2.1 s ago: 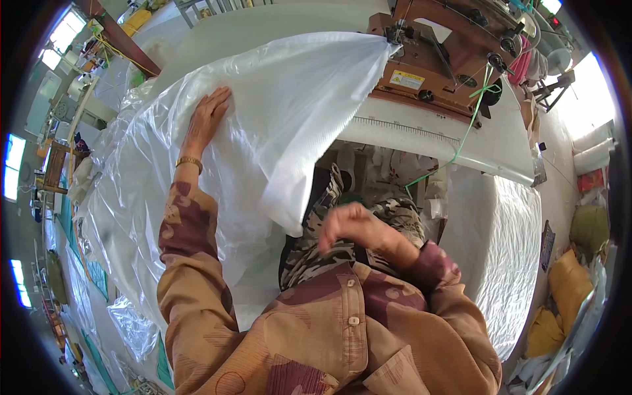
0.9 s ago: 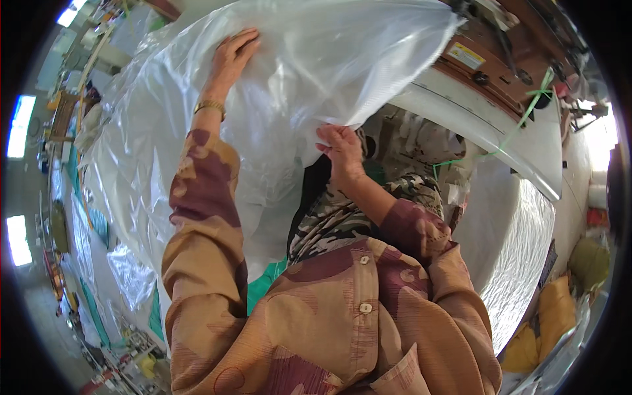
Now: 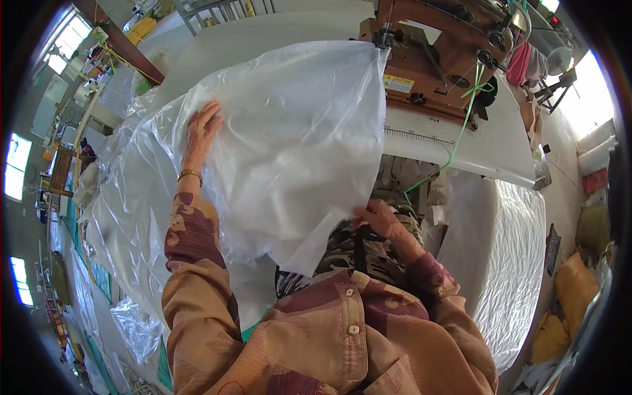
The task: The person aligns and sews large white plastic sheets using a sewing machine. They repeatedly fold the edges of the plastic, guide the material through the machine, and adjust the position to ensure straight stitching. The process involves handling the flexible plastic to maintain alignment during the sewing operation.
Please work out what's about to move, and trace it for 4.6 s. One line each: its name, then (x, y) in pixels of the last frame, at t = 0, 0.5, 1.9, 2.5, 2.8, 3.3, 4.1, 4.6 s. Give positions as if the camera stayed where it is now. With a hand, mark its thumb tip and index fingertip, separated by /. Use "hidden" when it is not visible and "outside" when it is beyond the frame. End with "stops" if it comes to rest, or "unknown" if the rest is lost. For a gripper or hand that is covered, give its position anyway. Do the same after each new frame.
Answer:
large translucent white plastic sheet: (242, 158) (221, 169) (237, 160) (246, 159) (243, 146) (247, 181) (231, 199) (230, 197)
left hand: (221, 118)/(218, 106) (225, 115)/(220, 107) (226, 106)/(221, 99) (221, 113)/(217, 103) (287, 166)/(279, 145) (307, 208)/(307, 203) (341, 227)/(337, 223) (326, 230)/(322, 210)
right hand: (353, 211)/(351, 218) (368, 215)/(369, 214) (309, 181)/(312, 175) (294, 209)/(292, 218) (298, 224)/(299, 227) (363, 191)/(368, 185) (324, 264)/(331, 261) (323, 199)/(324, 185)

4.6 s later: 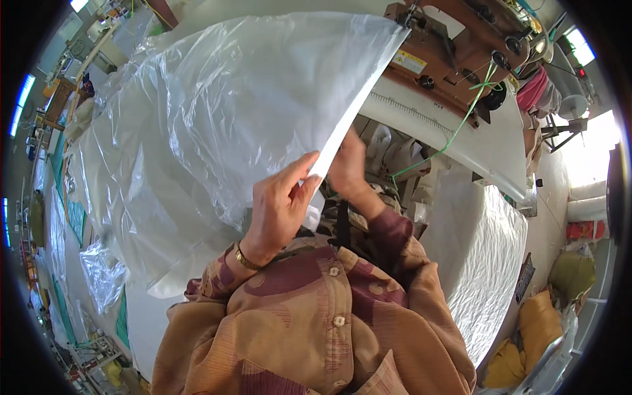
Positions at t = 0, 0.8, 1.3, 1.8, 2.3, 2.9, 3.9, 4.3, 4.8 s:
large translucent white plastic sheet: (222, 128) (219, 114) (224, 108) (215, 112) (239, 97) (285, 58) (227, 111) (218, 103) (214, 117)
left hand: (312, 178)/(313, 155) (348, 186)/(356, 173) (344, 183)/(352, 172) (344, 187)/(352, 173) (343, 173)/(353, 162) (365, 91)/(373, 82) (278, 183)/(272, 165) (165, 151)/(168, 140) (114, 147)/(116, 134)
right hand: (314, 153)/(318, 140) (385, 44)/(387, 60) (399, 45)/(426, 30) unknown

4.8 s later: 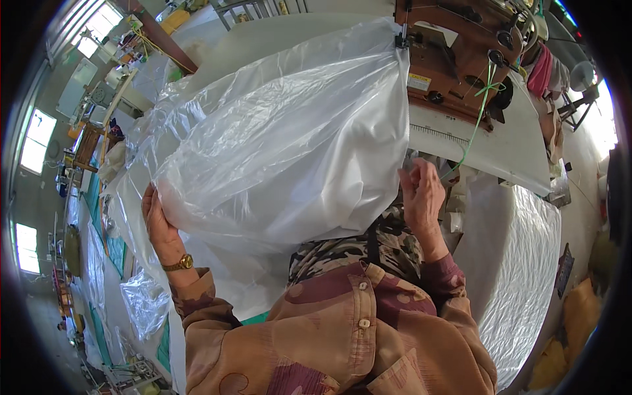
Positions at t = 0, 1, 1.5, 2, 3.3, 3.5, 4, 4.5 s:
large translucent white plastic sheet: (247, 158) (260, 141) (278, 154) (271, 159) (275, 171) (273, 170) (260, 154) (271, 139)
left hand: (156, 190)/(157, 178) (176, 167)/(174, 164) (377, 217)/(372, 204) (353, 212)/(347, 215) (357, 224)/(360, 222) (351, 219)/(352, 212) (345, 218)/(346, 194) (366, 210)/(373, 197)
right hand: (403, 172)/(409, 167) (345, 229)/(345, 234) (358, 228)/(367, 224) (343, 260)/(352, 247) (346, 250)/(352, 248) (350, 251)/(350, 244) (306, 216)/(300, 203) (393, 80)/(396, 94)

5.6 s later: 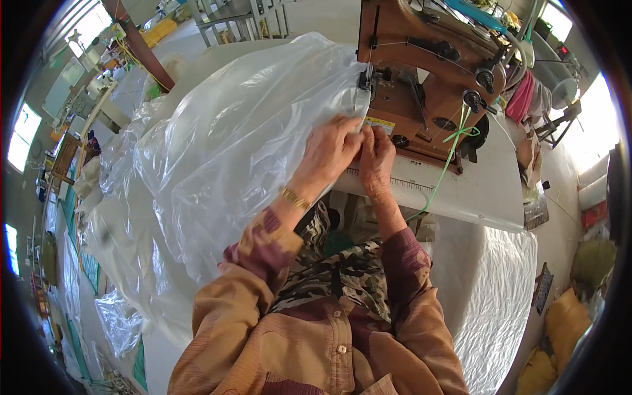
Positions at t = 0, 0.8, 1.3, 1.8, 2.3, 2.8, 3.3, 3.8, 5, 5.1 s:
large translucent white plastic sheet: (212, 163) (191, 197) (188, 180) (205, 158) (221, 161) (215, 162) (216, 153) (214, 150) (227, 148) (229, 147)
left hand: (352, 135)/(355, 118) (271, 139)/(258, 123) (265, 139)/(256, 120) (243, 81)/(229, 65) (255, 93)/(248, 91) (256, 93)/(251, 95) stops
right hand: (365, 127)/(360, 138) (371, 124)/(369, 129) (373, 131)/(366, 134) (375, 139)/(367, 139) (380, 144)/(372, 143) (385, 146)/(378, 140) (384, 145)/(378, 143) (382, 139)/(376, 142) (376, 140)/(369, 152) (376, 140)/(369, 155)

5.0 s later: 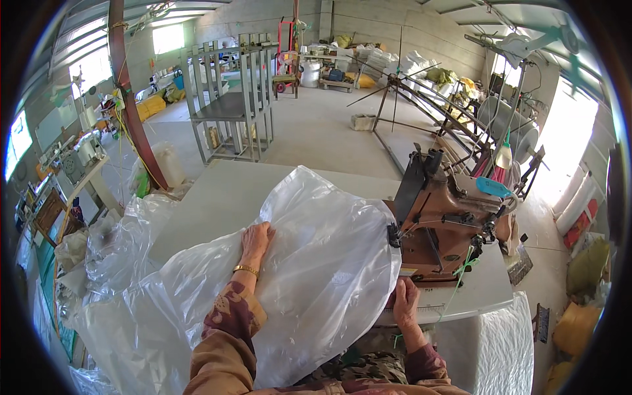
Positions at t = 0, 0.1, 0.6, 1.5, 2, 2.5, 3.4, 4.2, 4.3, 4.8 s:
large translucent white plastic sheet: (262, 291) (263, 290) (262, 285) (255, 345) (226, 343) (264, 367) (237, 317) (267, 357) (280, 367) (282, 362)
left hand: (273, 231)/(267, 232) (273, 231)/(267, 232) (270, 231)/(264, 233) (336, 340)/(330, 324) (269, 372)/(260, 368) (173, 347)/(175, 351) (139, 333)/(139, 339) (328, 386)/(322, 374) (343, 387)/(335, 377) (335, 378)/(335, 375)
right hand: (399, 279)/(392, 288) (399, 279)/(392, 291) (399, 282)/(392, 293) (397, 291)/(389, 299) (322, 363)/(324, 356) (388, 379)/(392, 379) (320, 383)/(312, 377) (312, 389)/(311, 385) outside/(312, 391) (389, 327)/(397, 314)

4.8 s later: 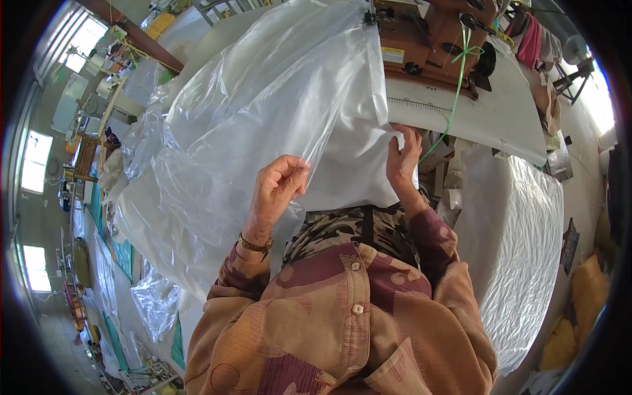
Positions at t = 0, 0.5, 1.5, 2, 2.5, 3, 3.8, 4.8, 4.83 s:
large translucent white plastic sheet: (237, 138) (232, 147) (217, 167) (222, 149) (235, 131) (263, 91) (252, 123) (252, 155) (253, 154)
left hand: (303, 171)/(306, 170) (326, 179)/(327, 181) (312, 183)/(311, 165) (327, 182)/(328, 167) (350, 173)/(356, 162) (362, 96)/(363, 94) (347, 161)/(335, 144) (379, 171)/(389, 165) (381, 175)/(389, 168)
right hand: (392, 141)/(401, 125) (344, 192)/(342, 184) (339, 172)/(341, 167) (312, 142)/(313, 136) (362, 65)/(369, 77) (367, 64)/(366, 74) (393, 114)/(382, 114) (396, 172)/(401, 171) (396, 172)/(402, 173)

